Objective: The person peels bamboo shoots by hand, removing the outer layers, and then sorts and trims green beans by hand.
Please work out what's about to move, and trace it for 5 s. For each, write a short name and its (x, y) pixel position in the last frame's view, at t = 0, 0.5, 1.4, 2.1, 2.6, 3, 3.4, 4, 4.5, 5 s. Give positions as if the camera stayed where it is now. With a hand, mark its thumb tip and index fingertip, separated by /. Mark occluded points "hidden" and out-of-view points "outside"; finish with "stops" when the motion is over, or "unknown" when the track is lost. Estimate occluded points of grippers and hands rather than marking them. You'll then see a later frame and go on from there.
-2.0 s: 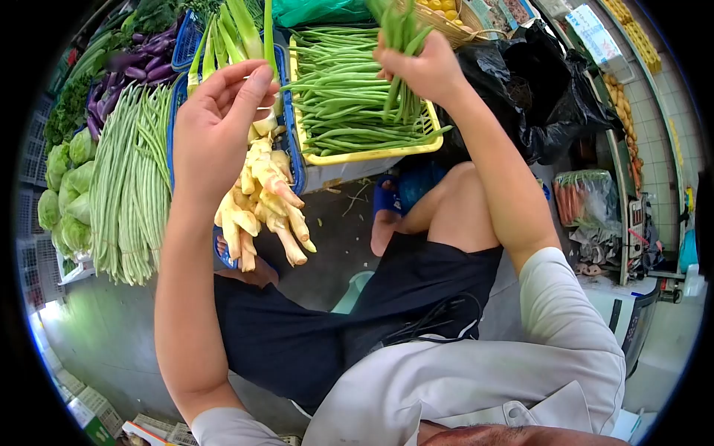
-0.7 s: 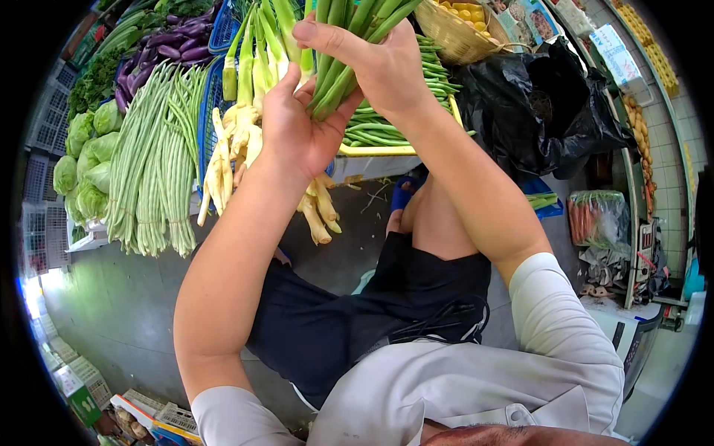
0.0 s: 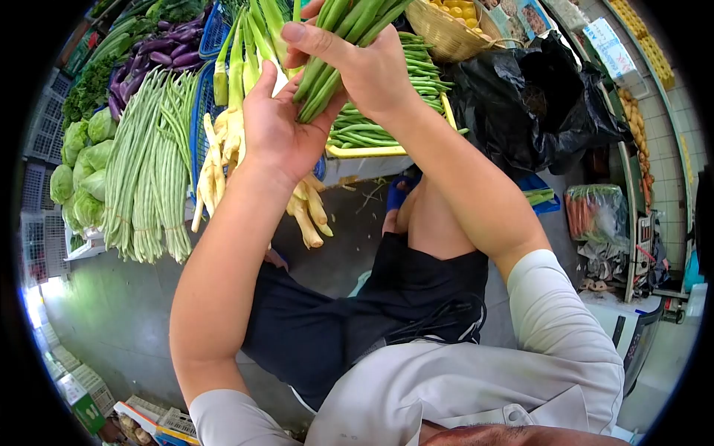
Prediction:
large bunch of green beans: (340, 47) (339, 39) (401, 34) (384, 112) (376, 118) hidden hidden hidden hidden hidden
left hand: (262, 60)/(324, 65) (251, 69)/(318, 67) (238, 54)/(293, 64) (293, 45)/(297, 51) (314, 64)/(293, 54) (316, 68)/(292, 58) (309, 68)/(290, 57) (308, 71)/(287, 59) (281, 64)/(267, 56) (260, 76)/(251, 65)
right hand: (297, 21)/(309, 22) (282, 45)/(294, 35) (367, 61)/(370, 43) (396, 128)/(397, 102) (420, 131)/(404, 100) (404, 125)/(407, 113) (390, 150)/(404, 124) (379, 128)/(398, 118) (365, 89)/(375, 64) (312, 83)/(317, 77)

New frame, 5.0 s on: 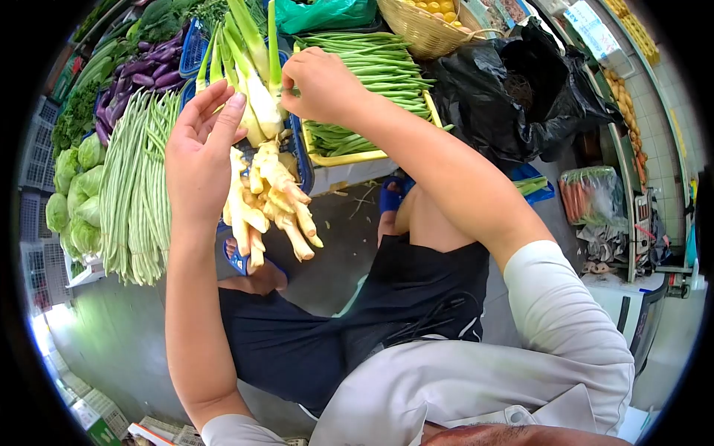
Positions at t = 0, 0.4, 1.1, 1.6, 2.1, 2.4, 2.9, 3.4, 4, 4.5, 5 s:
a few green beans: (290, 91) (274, 91) (263, 90) (267, 87) (262, 80) (263, 90) (256, 98) (262, 99) (255, 108) stops
left hand: (235, 95)/(227, 84) (212, 117)/(205, 104) (264, 113)/(251, 81) (273, 87)/(281, 79) (268, 87)/(278, 78) (268, 94)/(278, 84) (256, 95)/(268, 84) (258, 94)/(271, 88) (223, 89)/(243, 85) (234, 87)/(253, 85) (242, 90)/(258, 86)
right hand: (291, 94)/(296, 87) (271, 97)/(274, 92) (261, 47)/(260, 36) (285, 80)/(289, 80) (303, 139)/(313, 123) (301, 143)/(310, 135) (301, 140)/(310, 128) (306, 145)/(313, 132) (319, 135)/(321, 150) (320, 134)/(323, 147) (313, 139)/(317, 147)

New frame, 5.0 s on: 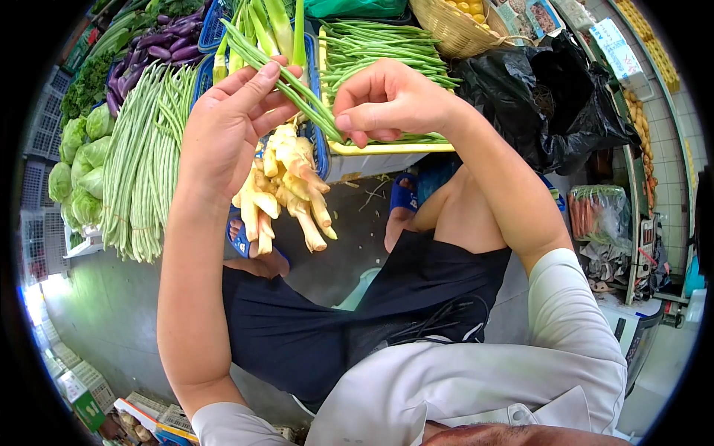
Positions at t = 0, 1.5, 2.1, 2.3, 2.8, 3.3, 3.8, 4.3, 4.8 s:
left hand: (268, 65)/(285, 63) (350, 96)/(341, 72) (330, 96)/(322, 70) (309, 106)/(304, 77) (321, 116)/(319, 81) (353, 105)/(346, 78) (355, 99)/(349, 73) (353, 100)/(347, 75) (351, 100)/(337, 76)
right hand: (340, 124)/(343, 134) (433, 84)/(435, 68) (439, 47)/(444, 56) (437, 44)/(442, 57) (439, 32)/(428, 40) (453, 42)/(435, 45) (444, 43)/(430, 45) (453, 72)/(454, 63) (482, 138)/(485, 117)

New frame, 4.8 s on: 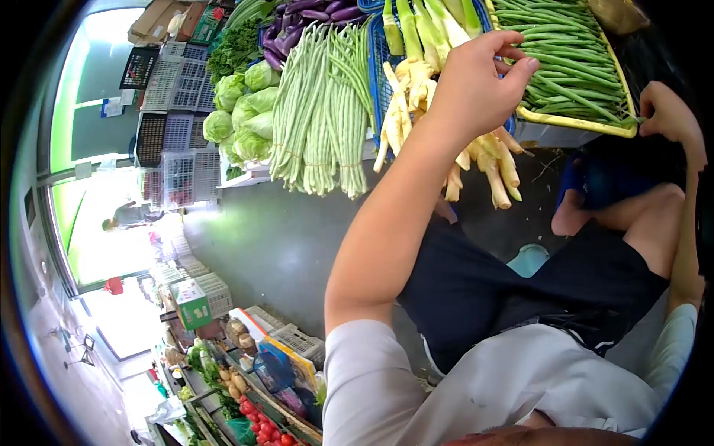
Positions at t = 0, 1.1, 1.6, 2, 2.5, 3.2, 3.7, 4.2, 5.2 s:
handful of green beans: hidden hidden hidden hidden hidden hidden (550, 5) (551, 3) outside
left hand: (537, 67)/(518, 42) (527, 78)/(509, 51) (508, 79)/(493, 51) (494, 72)/(483, 45) (501, 70)/(491, 42) (495, 75)/(486, 47) (484, 66)/(476, 45) (470, 56)/(460, 35) outside
right hand: (648, 129)/(650, 106) (599, 9)/(594, 8) (599, 42)/(600, 40) (606, 2)/(602, 10) outside/(581, 6) (554, 3)/(556, 6) outside (555, 13)/outside outside/(484, 1)

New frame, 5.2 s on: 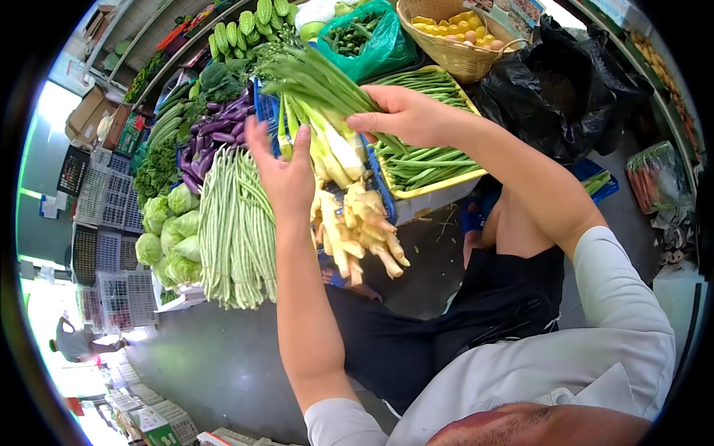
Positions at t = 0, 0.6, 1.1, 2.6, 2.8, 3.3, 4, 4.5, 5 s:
handful of green beans: (329, 91) (328, 152) (318, 170) (289, 179) (285, 180) (287, 180) (275, 181) (283, 181) (291, 185)
single green bean: hidden hidden hidden hidden hidden hidden hidden (339, 89) (318, 108)
left hand: (301, 123)/(265, 115) (231, 152)/(254, 136) (320, 139)/(330, 134) (274, 156)/(285, 131) (271, 159)/(282, 134) (276, 156)/(285, 134) (267, 154)/(267, 141) (276, 152)/(290, 148) (292, 160)/(299, 158)
right hand: (347, 121)/(346, 121) (338, 181)/(343, 181) (340, 201)/(337, 200) (324, 131)/(313, 119) (335, 171)/(325, 157) (341, 163)/(341, 154) (341, 177)/(338, 168) (365, 72)/(364, 93) (372, 58)/(370, 77)

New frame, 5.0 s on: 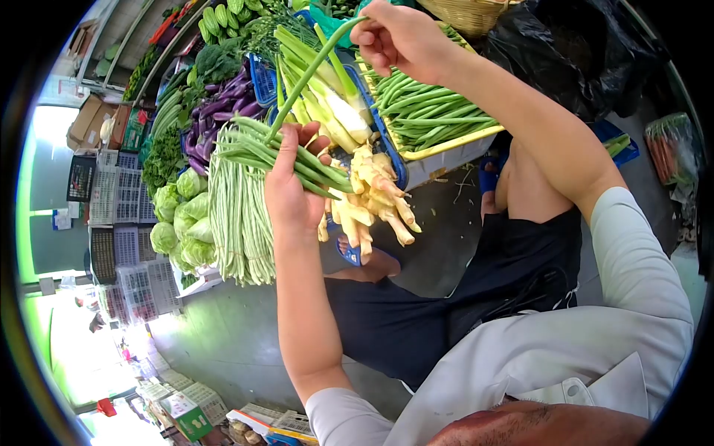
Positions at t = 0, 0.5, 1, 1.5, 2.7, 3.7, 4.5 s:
handful of green beans: (288, 156) (291, 151) (315, 132) (274, 161) (256, 157) (230, 162) (334, 142)
single green bean: (307, 72) (365, 79) (345, 119) hidden hidden hidden hidden
left hand: (284, 130)/(293, 127) (310, 128)/(312, 123) (342, 122)/(357, 114) (262, 140)/(269, 125) (256, 132)/(263, 119) (260, 128)/(262, 115) (367, 155)/(378, 142)
right hand: (360, 14)/(360, 33) outside/(365, 4) (332, 30)/(325, 58) (296, 87)/(286, 107) (326, 70)/(276, 118) (302, 55)/(265, 102) (297, 115)/(299, 171)

